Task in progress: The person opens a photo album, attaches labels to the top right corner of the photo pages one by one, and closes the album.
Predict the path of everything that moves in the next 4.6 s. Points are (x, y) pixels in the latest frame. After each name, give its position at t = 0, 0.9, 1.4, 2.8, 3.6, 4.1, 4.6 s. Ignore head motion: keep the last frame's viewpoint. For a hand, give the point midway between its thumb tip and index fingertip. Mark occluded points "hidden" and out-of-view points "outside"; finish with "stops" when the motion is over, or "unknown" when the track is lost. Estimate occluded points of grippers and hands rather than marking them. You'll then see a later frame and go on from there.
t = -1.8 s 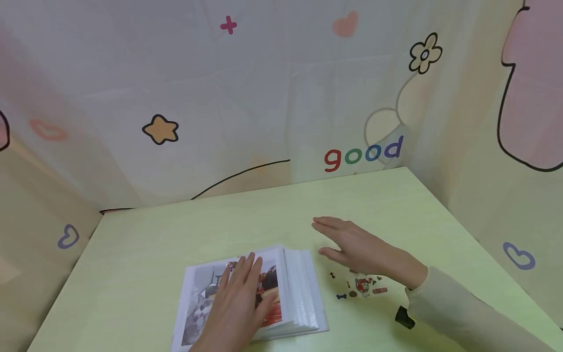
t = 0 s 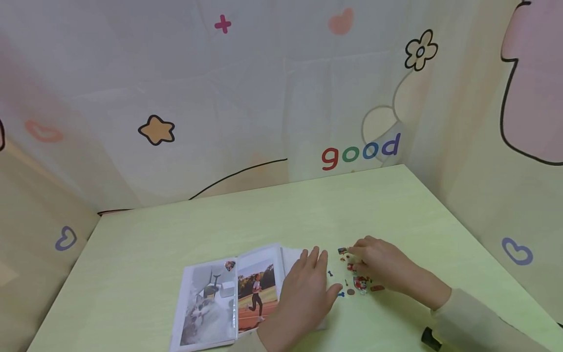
left hand: (331, 262) (337, 267) (332, 269) (338, 272) stops

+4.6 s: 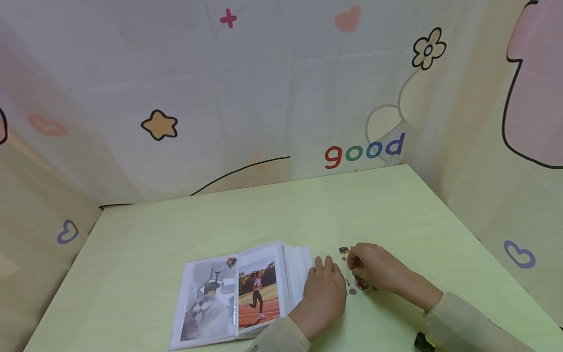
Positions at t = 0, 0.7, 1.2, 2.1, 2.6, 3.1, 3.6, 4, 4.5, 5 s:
small red cartoon sticker: (354, 266) (355, 266) (357, 267) (359, 268) (359, 268) (358, 268) (346, 255) (327, 255) (305, 251) (287, 250)
left hand: (338, 273) (335, 269) (336, 268) (343, 271) (342, 269) (344, 268) (319, 263) (286, 264) (279, 272) (285, 274)
right hand: (350, 264) (353, 261) (354, 260) (359, 261) (358, 261) (357, 259) (345, 252) (327, 250) (306, 245) (288, 245)

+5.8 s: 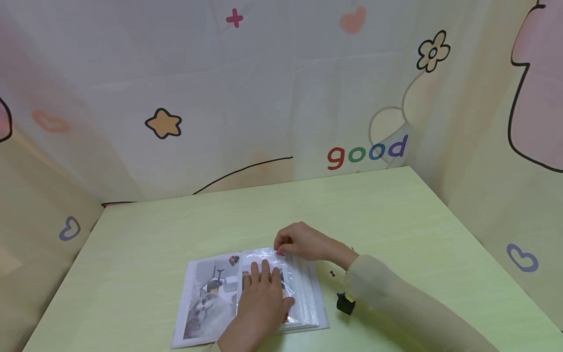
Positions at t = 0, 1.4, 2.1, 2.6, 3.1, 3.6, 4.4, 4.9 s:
right hand: (281, 247) (284, 243) (286, 261) (287, 255) (283, 262) stops

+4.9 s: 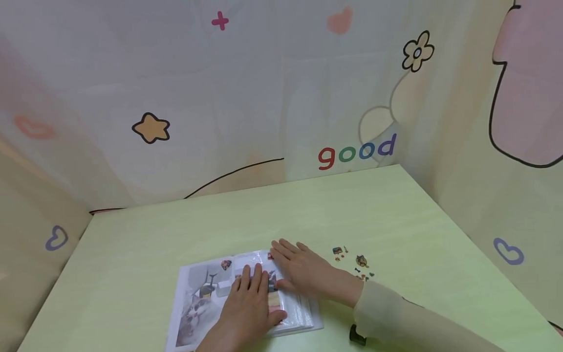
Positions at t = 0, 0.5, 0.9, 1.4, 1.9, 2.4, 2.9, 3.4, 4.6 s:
right hand: (276, 261) (276, 262) (276, 260) (276, 260) (281, 252) (285, 249) (288, 246) (284, 245) (281, 255)

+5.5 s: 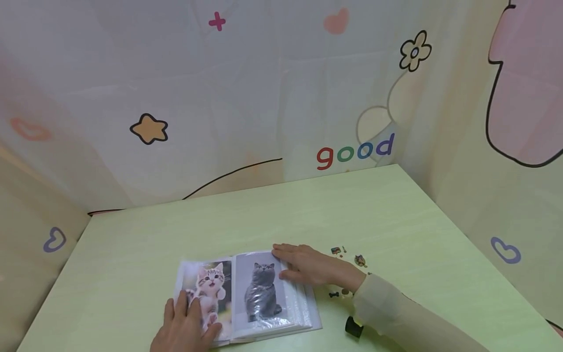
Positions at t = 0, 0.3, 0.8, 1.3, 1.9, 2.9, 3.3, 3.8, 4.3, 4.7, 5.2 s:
left hand: (217, 306) (220, 308) (219, 309) (220, 308) (245, 275) (295, 258) (309, 256) (326, 258) (329, 263) (330, 268) (330, 269)
right hand: (280, 256) (280, 256) (280, 256) (280, 255) (290, 251) (335, 245) (351, 245) (355, 251) (354, 252) (354, 254) (355, 257)

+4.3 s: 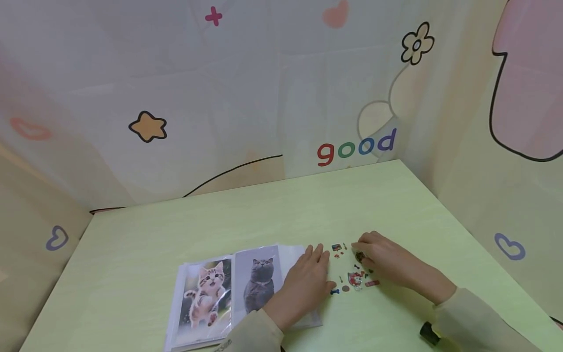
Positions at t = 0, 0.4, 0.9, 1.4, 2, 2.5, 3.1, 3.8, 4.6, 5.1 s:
yellow-brown cartoon sticker: (360, 256) (360, 256) (360, 255) (362, 256) (364, 255) (371, 252) (361, 253) (356, 261) (338, 253) (316, 249)
left hand: (330, 261) (330, 266) (330, 267) (331, 267) (330, 266) (330, 266) (330, 269) (330, 273) (302, 270) (274, 272)
right hand: (355, 249) (354, 251) (356, 255) (357, 251) (360, 249) (371, 244) (361, 244) (356, 252) (339, 244) (319, 240)

